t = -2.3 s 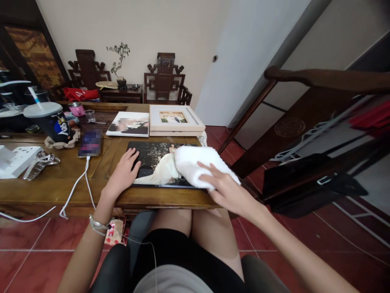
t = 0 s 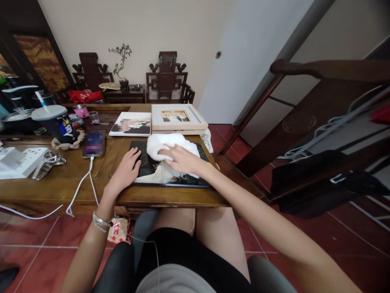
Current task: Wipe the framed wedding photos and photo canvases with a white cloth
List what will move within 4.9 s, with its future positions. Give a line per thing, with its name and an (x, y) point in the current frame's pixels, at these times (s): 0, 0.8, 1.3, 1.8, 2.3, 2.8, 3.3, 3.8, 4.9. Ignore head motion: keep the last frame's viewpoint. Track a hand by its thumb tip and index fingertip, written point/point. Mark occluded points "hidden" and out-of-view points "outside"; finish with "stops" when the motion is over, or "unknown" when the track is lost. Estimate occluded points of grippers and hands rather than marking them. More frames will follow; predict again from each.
white cloth: (172, 151) (189, 157) (158, 161) (184, 154) (149, 140) (196, 145) (196, 160) (202, 152) (201, 158)
left hand: (141, 161)/(142, 152) (139, 160)/(142, 151) (132, 146)/(136, 139) (143, 160)/(144, 152) stops
right hand: (167, 159)/(156, 156) (188, 173)/(177, 171) (150, 182)/(140, 180) (184, 165)/(178, 169) (143, 144)/(136, 145) (195, 155)/(191, 159) (205, 174)/(206, 178) (203, 158)/(206, 163) (205, 171)/(203, 176)

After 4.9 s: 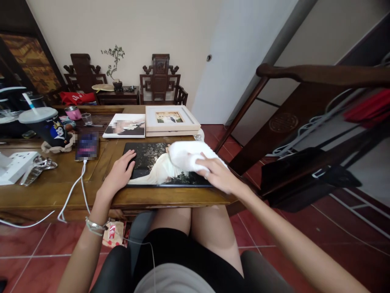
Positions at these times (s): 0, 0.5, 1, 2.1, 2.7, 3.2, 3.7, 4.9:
white cloth: (194, 158) (190, 151) (193, 168) (175, 174) (172, 150) (168, 159) (165, 159) (170, 176)
right hand: (198, 170)/(196, 176) (189, 160)/(189, 165) (197, 187)/(189, 189) (180, 194)/(174, 198) (166, 159)/(160, 161) (163, 169)/(154, 169) (159, 173)/(150, 172) (173, 200)/(161, 201)

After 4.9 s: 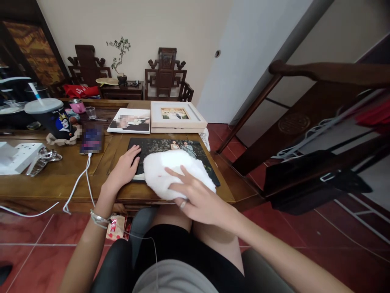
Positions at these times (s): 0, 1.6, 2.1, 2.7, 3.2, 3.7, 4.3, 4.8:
white cloth: (175, 173) (148, 138) (180, 140) (198, 176) (193, 139) (210, 180) (196, 140) (209, 178)
right hand: (178, 196)/(165, 197) (141, 140)/(134, 143) (178, 144)/(175, 148) (209, 196)/(206, 197) (195, 142)/(195, 145) (223, 202)/(221, 203) (194, 149)/(196, 153) (220, 200)/(226, 207)

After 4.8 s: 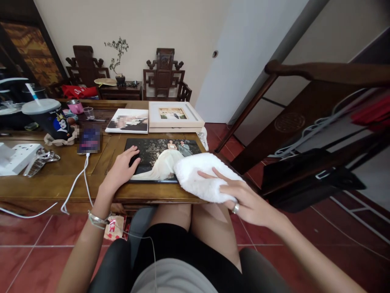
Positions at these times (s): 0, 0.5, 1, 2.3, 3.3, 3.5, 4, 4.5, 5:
white cloth: (206, 177) (191, 138) (204, 175) (170, 140) (165, 139) (164, 139) (175, 177) (157, 152) (183, 157)
left hand: (140, 158)/(141, 152) (140, 158)/(141, 152) (140, 157)/(141, 152) (140, 158)/(142, 150) (140, 158)/(141, 150) (140, 158)/(141, 150) (139, 158)/(141, 150) (128, 146)/(131, 137) (142, 158)/(142, 150)
right hand: (218, 198)/(223, 205) (189, 145)/(192, 148) (213, 196)/(216, 202) (167, 154)/(160, 154) (157, 149)/(150, 147) (155, 147)/(148, 144) (177, 200)/(164, 199) (144, 166)/(136, 162) (185, 169)/(180, 172)

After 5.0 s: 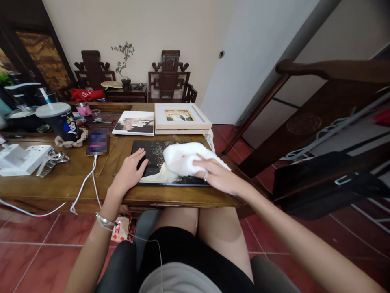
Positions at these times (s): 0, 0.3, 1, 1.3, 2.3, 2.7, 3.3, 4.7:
white cloth: (191, 160) (178, 143) (193, 141) (204, 151) (203, 151) (212, 177) hidden (193, 181)
right hand: (193, 172)/(188, 175) (169, 144)/(164, 146) (189, 139)/(184, 142) (204, 159)/(202, 164) (204, 159)/(204, 164) (224, 193)/(221, 193) unknown

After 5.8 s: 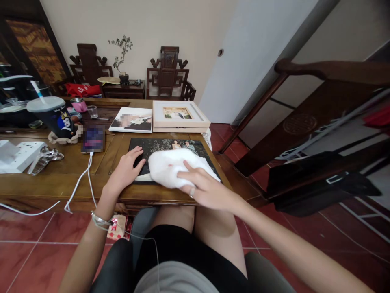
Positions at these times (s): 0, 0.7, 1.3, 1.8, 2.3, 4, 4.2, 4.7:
white cloth: (180, 168) (174, 162) (170, 140) (170, 175) (170, 141) (197, 140) (197, 141) hidden
left hand: (145, 159)/(146, 152) (145, 159)/(146, 152) (143, 154)/(144, 146) (142, 152)/(143, 146) (145, 159)/(147, 152) stops
right hand: (181, 185)/(178, 191) (173, 178)/(167, 183) (162, 147)/(158, 151) (181, 193)/(174, 193) (163, 140)/(158, 143) (198, 139)/(193, 140) (198, 142)/(196, 143) unknown

